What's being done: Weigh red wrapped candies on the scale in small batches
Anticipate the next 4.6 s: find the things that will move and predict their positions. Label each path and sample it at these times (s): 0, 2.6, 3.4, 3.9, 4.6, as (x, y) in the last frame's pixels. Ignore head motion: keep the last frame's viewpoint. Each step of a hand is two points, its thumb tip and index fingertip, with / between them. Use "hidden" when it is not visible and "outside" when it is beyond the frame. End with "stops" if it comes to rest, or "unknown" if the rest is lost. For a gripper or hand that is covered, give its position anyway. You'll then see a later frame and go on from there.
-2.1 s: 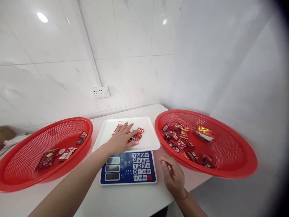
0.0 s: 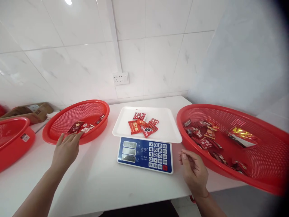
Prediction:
red candy with black and white lettering: (148, 130) (148, 130) (85, 116) (59, 144) (59, 144)
red candy with large white lettering: (140, 116) (140, 116) (140, 116) (123, 111) (56, 126)
orange-red candy with yellow lettering: (135, 127) (135, 127) (135, 127) (135, 127) (117, 117)
red plastic basket: (78, 122) (6, 138) stops
right hand: (182, 156)/(181, 151) (161, 140)/(156, 133) (121, 109)/(119, 100) (126, 110)/(128, 105) (120, 120)/(121, 110)

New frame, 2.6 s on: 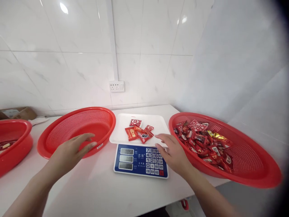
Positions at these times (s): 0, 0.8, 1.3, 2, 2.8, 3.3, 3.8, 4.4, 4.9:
red candy with black and white lettering: (144, 136) (84, 122) (54, 154) stops
red candy with large white lettering: (135, 123) (135, 123) (123, 118) (48, 132) stops
orange-red candy with yellow lettering: (131, 133) (131, 133) (131, 133) (116, 124) (68, 144) stops
pair of small red candies: (144, 129) (144, 129) (144, 129) (144, 129) (138, 130) (85, 122) (63, 131) stops
right hand: (158, 146)/(153, 139) (120, 115)/(118, 107) (124, 117)/(125, 112) (118, 127)/(118, 117) (143, 131)/(141, 132) (109, 113)/(110, 103) (139, 127)/(137, 119) (151, 129)/(149, 122) (189, 126)/(188, 125)

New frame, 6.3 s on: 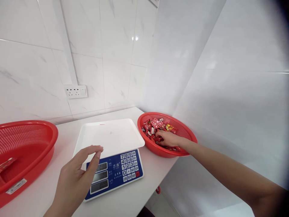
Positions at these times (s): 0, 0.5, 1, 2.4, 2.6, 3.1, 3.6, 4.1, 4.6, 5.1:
red candy with round white logo: hidden hidden hidden (89, 139) (96, 140) (100, 145) (111, 140) (122, 135) stops
red candy with gold characters: hidden hidden hidden (97, 155) (101, 160) (100, 167) (98, 143) (110, 141) stops
small red wrapped candy: hidden hidden hidden (97, 135) hidden hidden hidden (101, 142) stops
left hand: (99, 153)/(100, 148) (93, 152)/(93, 148) (96, 149)/(96, 148) (85, 140)/(94, 141) (89, 142)/(98, 141) (96, 145)/(100, 146) (91, 148)/(87, 134) (74, 141)/(70, 131) (68, 140)/(63, 130) (72, 140)/(67, 130)
right hand: (159, 144)/(156, 139) (160, 132)/(158, 128) (158, 128)/(159, 124) (107, 130)/(105, 126) (98, 136)/(95, 134) (95, 139)/(92, 136) (104, 141)/(100, 136) (119, 133)/(114, 127) (150, 130)/(149, 124) unknown

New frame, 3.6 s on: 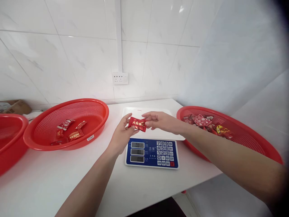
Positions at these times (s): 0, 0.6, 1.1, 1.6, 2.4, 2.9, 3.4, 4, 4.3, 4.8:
red candy with round white logo: (149, 124) (159, 122) (159, 122) (159, 122) (159, 122) (159, 122) (159, 122) (159, 122) (159, 122) hidden
red candy with gold characters: (138, 124) (148, 125) stops
large red, yellow and white candy packet: hidden hidden hidden hidden (221, 126) (213, 128) (216, 124) (222, 119) (182, 112) (157, 118)
left hand: (137, 125)/(133, 114) (126, 116)/(121, 108) (123, 114)/(118, 106) (125, 115)/(120, 107) (128, 114)/(123, 107) (128, 115)/(123, 108) (129, 116)/(123, 109) (131, 117)/(126, 111) (134, 119)/(131, 113) (129, 118)/(128, 111)
right hand: (146, 122)/(142, 118) (158, 119)/(153, 113) (195, 124)/(193, 117) unknown

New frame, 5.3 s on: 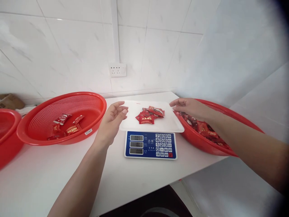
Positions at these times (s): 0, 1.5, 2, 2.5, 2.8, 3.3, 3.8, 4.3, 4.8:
left hand: (126, 110)/(125, 103) (133, 113)/(131, 109) (133, 113)/(131, 108) (134, 115)/(132, 110) (134, 114)/(131, 111) (135, 115)/(132, 112) (134, 117)/(132, 113) (137, 118)/(136, 114) (136, 118)/(134, 114)
right hand: (172, 109)/(170, 107) (207, 123)/(204, 122) (198, 132)/(191, 131) (212, 137)/(202, 129) (211, 136)/(198, 128) (215, 122)/(209, 122) (196, 128)/(200, 129) (196, 130)/(195, 130) (198, 131)/(195, 131)

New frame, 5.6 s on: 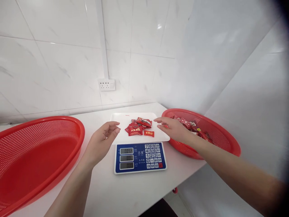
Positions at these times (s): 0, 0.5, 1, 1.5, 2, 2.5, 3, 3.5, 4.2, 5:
dark red candy: hidden hidden hidden hidden (137, 122) (137, 122) (126, 122) (38, 157) stops
red candy with round white logo: hidden hidden hidden hidden (147, 127) (147, 127) (135, 122) (64, 173) stops
red candy with gold characters: (135, 131) (135, 131) (135, 131) (136, 130) (116, 122) (68, 152) stops
small red wrapped candy: (127, 129) (127, 129) (127, 129) (121, 127) (114, 125) (28, 164) stops
left hand: (119, 129)/(119, 125) (112, 126)/(114, 122) (114, 126)/(115, 123) (140, 134)/(135, 119) (119, 125)/(118, 119) (132, 130)/(137, 125) (125, 123)/(127, 123) (127, 132)/(125, 129) (149, 125)/(146, 120) (146, 135)/(147, 131)
right hand: (158, 125)/(153, 121) (175, 137)/(173, 132) (176, 142)/(172, 138) (173, 153)/(171, 149) (173, 154)/(170, 150) (174, 154)/(170, 150) (175, 153)/(172, 151) (175, 153)/(171, 150) stops

